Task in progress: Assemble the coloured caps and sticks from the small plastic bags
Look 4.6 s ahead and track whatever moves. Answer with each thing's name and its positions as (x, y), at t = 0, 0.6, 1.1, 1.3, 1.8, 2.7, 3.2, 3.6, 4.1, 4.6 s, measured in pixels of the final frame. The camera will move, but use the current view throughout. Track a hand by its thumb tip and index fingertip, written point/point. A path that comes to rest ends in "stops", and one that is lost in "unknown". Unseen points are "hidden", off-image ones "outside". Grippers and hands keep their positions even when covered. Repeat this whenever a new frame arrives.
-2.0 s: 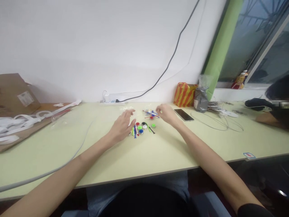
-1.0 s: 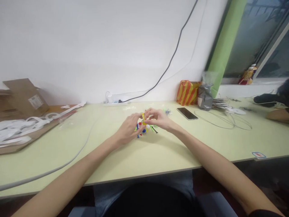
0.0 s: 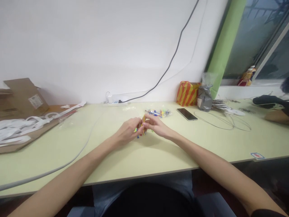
yellow plastic stick: (144, 121) (153, 130) (155, 127) (153, 127) (151, 127) stops
right hand: (142, 124)/(145, 125) (147, 121)/(153, 127) (151, 120)/(156, 125) (150, 120)/(155, 125) (155, 121)/(156, 123) (151, 127)/(151, 128) (153, 127)/(153, 128) (154, 127)/(154, 128) (151, 125)/(151, 126) (151, 125)/(148, 126)

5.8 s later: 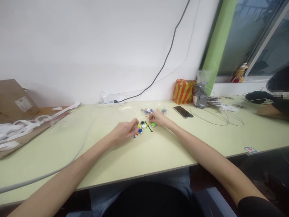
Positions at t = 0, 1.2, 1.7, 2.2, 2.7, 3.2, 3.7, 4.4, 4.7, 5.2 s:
yellow round cap: (138, 126) (138, 126) (138, 126) (138, 126) (138, 126) (138, 123) (137, 124) (144, 121) (144, 127) (146, 129)
left hand: (139, 128)/(138, 127) (139, 128)/(138, 127) (139, 128)/(138, 127) (139, 128)/(138, 127) (139, 129)/(138, 127) (141, 128)/(135, 127) (141, 127)/(136, 126) (137, 122)/(135, 118) (132, 119)/(134, 116) (132, 118)/(133, 115)
right hand: (150, 122)/(150, 122) (147, 125)/(147, 126) (147, 124)/(147, 125) (146, 124)/(144, 125) (147, 121)/(144, 124) (138, 125)/(139, 124) (139, 125)/(141, 126) (148, 120)/(147, 122) (146, 125)/(145, 128) (147, 127)/(145, 130)

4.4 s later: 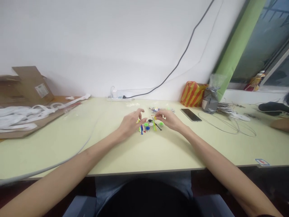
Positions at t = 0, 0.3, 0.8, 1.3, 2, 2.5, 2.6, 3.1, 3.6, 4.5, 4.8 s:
yellow round cap: (154, 119) (153, 124) (155, 126) stops
red round cap: hidden hidden hidden hidden (160, 116) (155, 112) (150, 117) (150, 119) (145, 124) (146, 123) (146, 121)
red plastic stick: hidden hidden hidden hidden (157, 115) (160, 108) (158, 112) (162, 112) (161, 125) (164, 125) (164, 125)
left hand: (146, 119)/(145, 114) (142, 115)/(143, 112) (142, 114)/(143, 112) (142, 115)/(144, 112) (142, 116)/(144, 112) (147, 120)/(148, 114) (149, 121)/(149, 116) (148, 122)/(147, 125) (147, 125)/(146, 123) (151, 127)/(145, 124) (150, 127)/(144, 123)
right hand: (156, 118)/(155, 120) (154, 123)/(152, 125) (155, 125)/(153, 127) (157, 120)/(153, 121) (159, 118)/(158, 118) (155, 114)/(154, 113) (151, 117)/(152, 116) (152, 117)/(155, 118) (154, 118)/(158, 124) (146, 122)/(147, 124) (147, 123)/(147, 124)

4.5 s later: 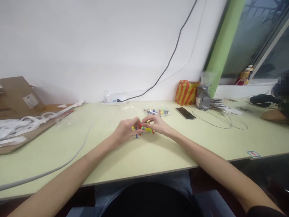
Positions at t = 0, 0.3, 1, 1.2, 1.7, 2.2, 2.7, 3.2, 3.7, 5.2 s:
red round cap: (140, 126) (141, 124) (141, 124) (148, 120) (154, 120) stops
blue round cap: hidden hidden hidden hidden (154, 112) (154, 112) (154, 112) (154, 112) (154, 112) (139, 120)
blue plastic stick: hidden hidden hidden hidden hidden hidden hidden hidden (157, 113) (141, 122)
left hand: (145, 130)/(139, 128) (144, 130)/(138, 126) (143, 131)/(141, 127) (142, 128)/(145, 119) (139, 126)/(146, 117) (138, 126)/(146, 117) (138, 126)/(146, 117) (138, 126)/(145, 115) (138, 126)/(144, 113) (142, 126)/(139, 127)
right hand: (140, 125)/(141, 128) (140, 127)/(142, 128) (143, 125)/(144, 126) (149, 121)/(149, 123) (155, 120)/(155, 121) (159, 116)/(154, 114) (154, 122)/(153, 121) (152, 123)/(159, 123) (160, 115)/(157, 113) (142, 123)/(143, 125)

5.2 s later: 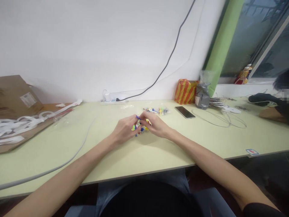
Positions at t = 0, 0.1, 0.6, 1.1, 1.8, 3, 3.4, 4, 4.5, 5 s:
blue round cap: (138, 118) (139, 119) (138, 121) (140, 122) (139, 121) (140, 150) (151, 118) (162, 125) (160, 125) (155, 126)
blue plastic stick: (140, 120) (138, 116) (145, 112) (151, 123) hidden (152, 126) stops
left hand: (141, 124)/(138, 126) (140, 123)/(138, 124) (139, 124)/(141, 123) (143, 125)/(141, 123) (142, 125)/(136, 123) (135, 121)/(140, 116) (135, 122)/(140, 116) stops
right hand: (141, 121)/(141, 123) (141, 121)/(141, 122) (144, 118)/(148, 121) (148, 118)/(152, 123) (141, 121)/(142, 122) (141, 158)/(140, 147) (150, 125)/(152, 126) (158, 124)/(162, 124) (157, 126)/(161, 124) (154, 123)/(161, 124)

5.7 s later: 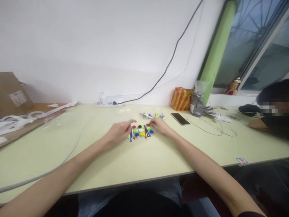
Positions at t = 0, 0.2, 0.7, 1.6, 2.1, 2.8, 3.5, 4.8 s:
small clear plastic bag of parts: (146, 115) (146, 115) (146, 115) (146, 116) (151, 112) (155, 113) (152, 116) hidden
left hand: (131, 126)/(136, 123) (130, 126)/(135, 121) (129, 126)/(134, 121) (120, 119)/(123, 113) (120, 120)/(123, 113) (120, 121)/(127, 115) (118, 121)/(123, 118) (119, 120)/(123, 120)
right hand: (153, 124)/(149, 125) (152, 125)/(149, 126) (149, 118)/(146, 111) (149, 120)/(145, 116) (151, 113)/(151, 111) (158, 112)/(159, 109) (171, 103)/(172, 99) (144, 121)/(133, 107)

